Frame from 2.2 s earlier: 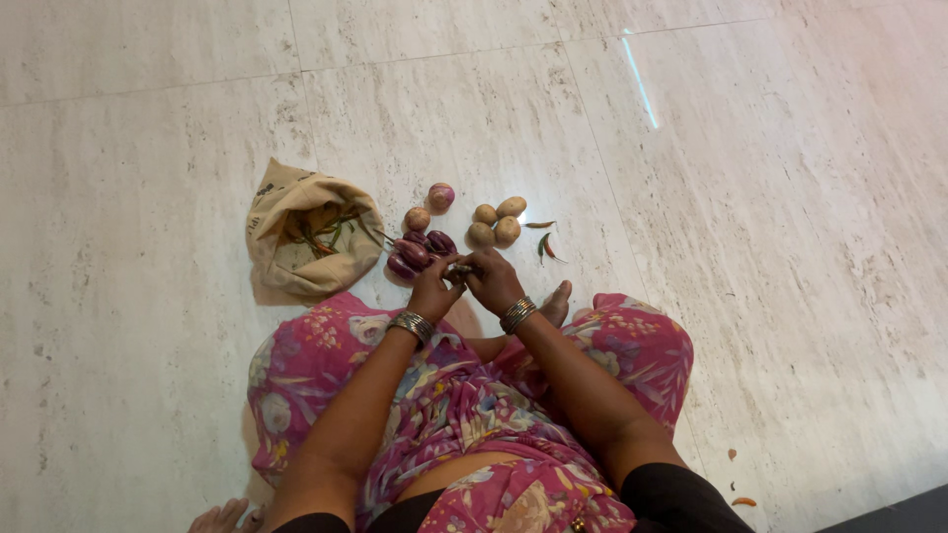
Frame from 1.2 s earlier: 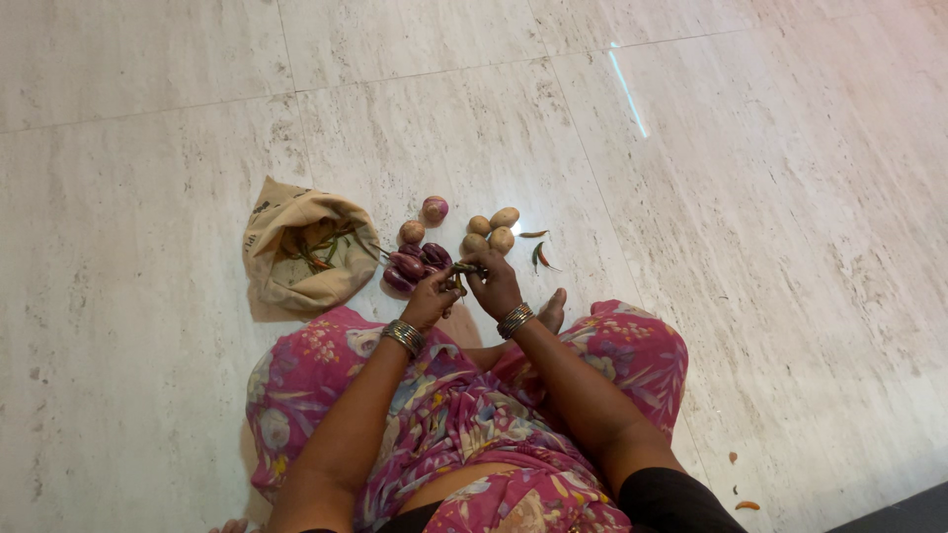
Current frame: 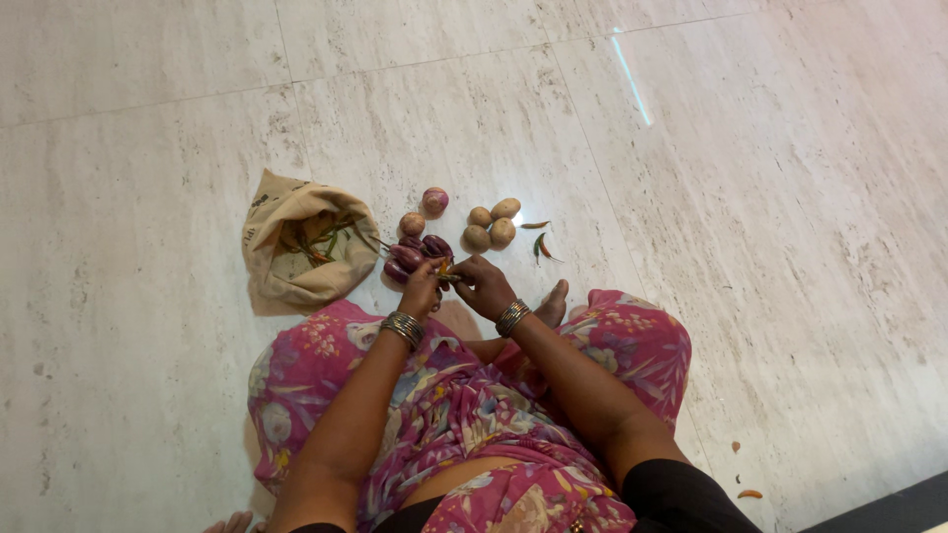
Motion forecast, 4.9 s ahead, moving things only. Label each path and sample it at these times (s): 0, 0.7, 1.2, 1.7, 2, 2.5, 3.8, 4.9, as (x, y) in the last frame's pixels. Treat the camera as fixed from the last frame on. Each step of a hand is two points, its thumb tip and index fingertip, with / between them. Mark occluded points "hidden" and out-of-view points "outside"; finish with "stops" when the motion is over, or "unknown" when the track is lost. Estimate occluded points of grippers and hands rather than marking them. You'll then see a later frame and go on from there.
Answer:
bunch of green chilies: (449, 277) (452, 275) (460, 265) (462, 262) (454, 271) (464, 265) (454, 274) (455, 269)
left hand: (437, 274)/(446, 259) (452, 280)/(452, 260) (451, 276)/(456, 257) (454, 281)/(461, 260) (451, 280)/(457, 252) (458, 281)/(470, 269) (451, 277)/(458, 254) (452, 278)/(460, 250)
right hand: (456, 282)/(452, 272) (459, 280)/(454, 268) (465, 266)/(460, 255) (470, 264)/(465, 252) (458, 275)/(454, 265) (470, 266)/(465, 254) (462, 275)/(455, 263) (464, 271)/(455, 259)

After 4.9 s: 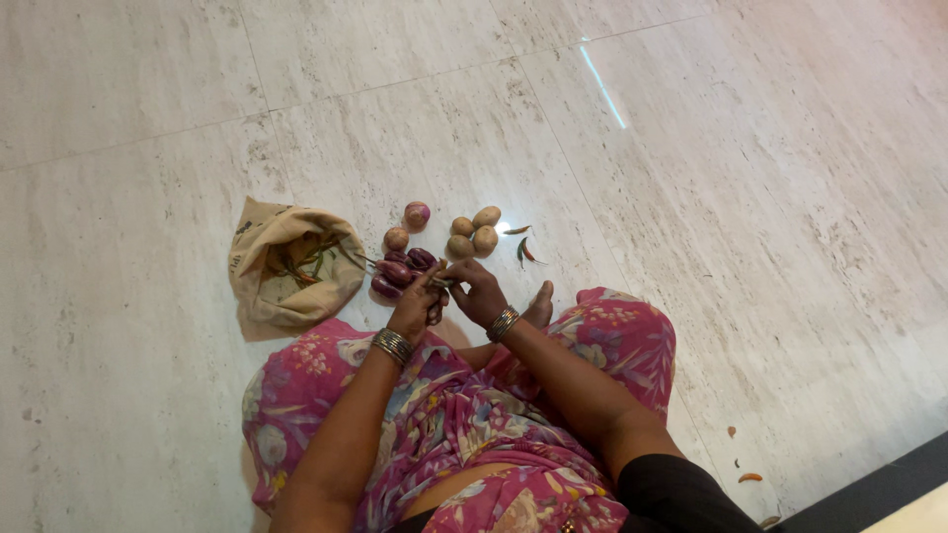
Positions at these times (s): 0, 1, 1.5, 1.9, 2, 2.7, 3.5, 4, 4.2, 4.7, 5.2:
left hand: (439, 291)/(445, 262) (435, 283)/(440, 264) (432, 278)/(444, 276) (435, 282)/(443, 262) (431, 277)/(436, 259) (436, 282)/(443, 260) (434, 281)/(436, 259) (430, 285)/(440, 264) (431, 291)/(442, 269) (438, 283)/(444, 283) (439, 283)/(448, 272)

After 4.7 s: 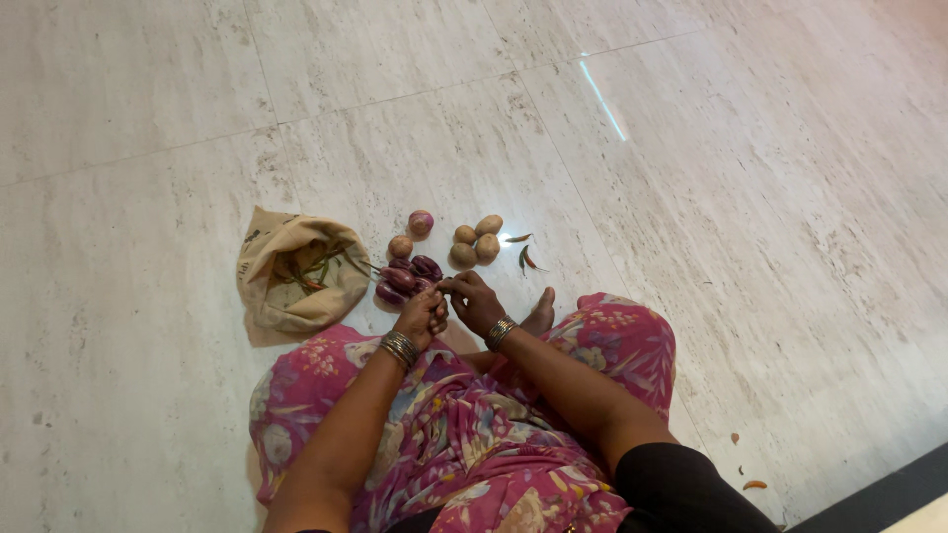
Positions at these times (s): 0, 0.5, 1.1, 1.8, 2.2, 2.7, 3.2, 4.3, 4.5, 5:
bunch of green chilies: (447, 289) (450, 281) (449, 276) (446, 274) (439, 284) (458, 269) (464, 275) (542, 246) (543, 237) (546, 214)
orange chili: (440, 287) (443, 287) (443, 283) (440, 281) (434, 272) (449, 281) (448, 272) (533, 241) stops
left hand: (440, 290)/(446, 290) (440, 291)/(450, 280) (442, 287)/(451, 273) (442, 289)/(449, 272) (434, 291)/(440, 262) (447, 297)/(456, 277) (438, 284)/(442, 280) (450, 282)/(453, 278) (447, 264)/(452, 258) (335, 272)/(312, 240)
right hand: (452, 295)/(440, 282) (460, 285)/(447, 273) (456, 281)/(443, 266) (458, 280)/(442, 267) (450, 296)/(431, 281) (465, 274)/(454, 261) (457, 284)/(454, 268) (533, 246)/(546, 247) (542, 246)/(552, 248) (540, 214)/(545, 215)

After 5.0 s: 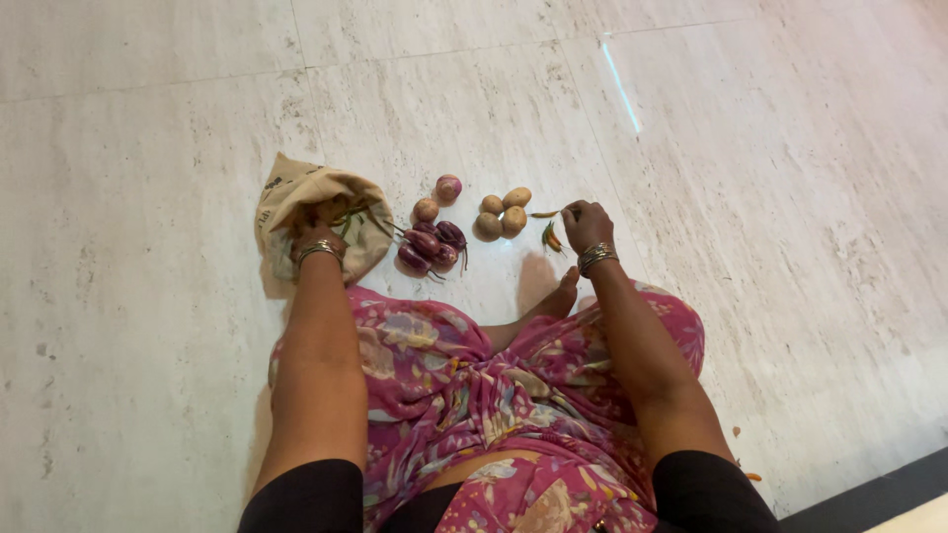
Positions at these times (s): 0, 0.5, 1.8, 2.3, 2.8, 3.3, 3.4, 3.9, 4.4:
bunch of green chilies: (569, 212) (545, 225) (514, 259) (510, 260) (510, 260) (504, 258) (504, 255) (494, 255) (492, 261)
handful of mixed chilies: hidden hidden hidden hidden (326, 212) (376, 199) (434, 200) (481, 263) (475, 266)
left hand: (339, 247)/(317, 210) (333, 233)/(332, 215) (337, 219)/(316, 215) (325, 224)/(308, 215) (332, 217)/(315, 217) (374, 201)/(383, 219) (433, 214)/(436, 226) (482, 267)/(483, 274) (482, 264)/(488, 265)
right hand: (563, 211)/(568, 213) (538, 234)/(541, 230) (515, 264)/(510, 256) (511, 267)/(506, 261) (510, 263)/(505, 258) (503, 263)/(500, 254) (501, 254)/(499, 246) (496, 257)/(489, 246) (489, 260)/(487, 250)

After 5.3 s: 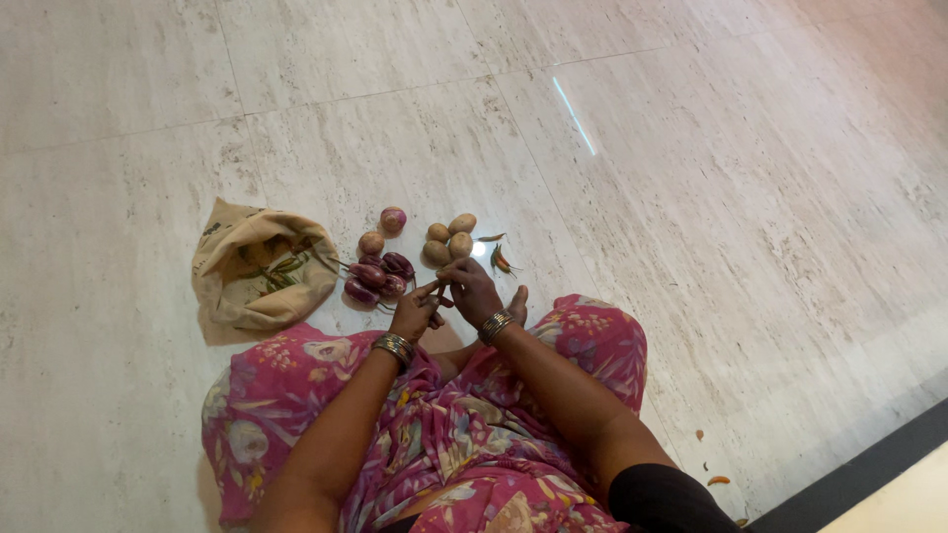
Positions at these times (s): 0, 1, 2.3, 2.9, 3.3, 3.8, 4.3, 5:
left hand: (437, 298)/(443, 282) (434, 289)/(441, 274) (439, 294)/(442, 273) (434, 292)/(436, 272) (430, 293)/(432, 275) (425, 287)/(433, 277) (420, 288)/(424, 271) (437, 291)/(441, 276)
right hand: (453, 281)/(442, 274) (447, 282)/(437, 273) (446, 267)/(437, 259) (444, 271)/(435, 263) (440, 289)/(432, 279) (451, 274)/(444, 267) (437, 295)/(431, 286) (453, 276)/(452, 266)

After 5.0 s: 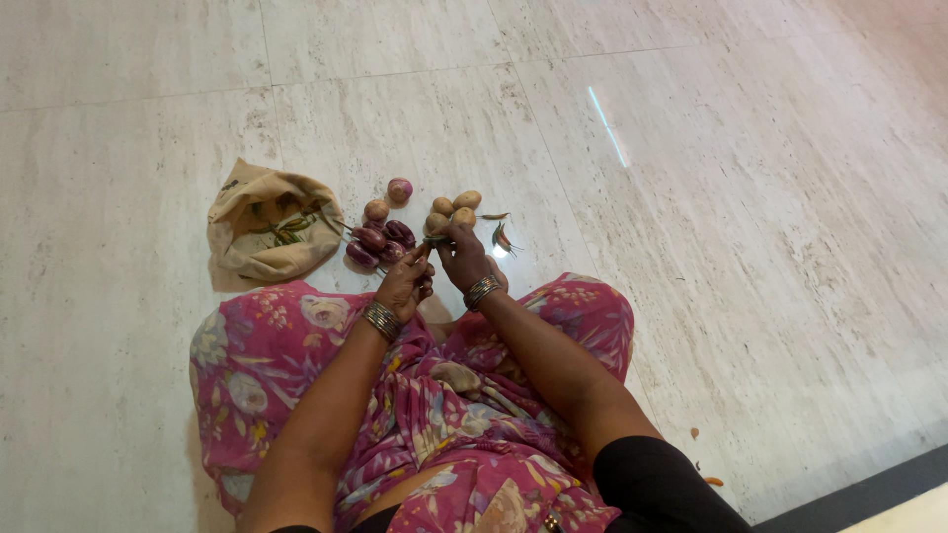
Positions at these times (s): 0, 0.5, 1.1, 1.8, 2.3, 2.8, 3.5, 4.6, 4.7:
bunch of green chilies: (436, 241) (427, 250) (419, 255) (425, 249) (420, 262) (430, 250) (437, 244) (422, 261) (422, 262)
right hand: (438, 243)/(437, 233) (430, 253)/(422, 241) (430, 257)/(420, 248) (431, 250)/(423, 241) (428, 265)/(417, 255) (436, 252)/(429, 242) (442, 247)/(434, 236) (428, 262)/(420, 252) (427, 264)/(420, 255)

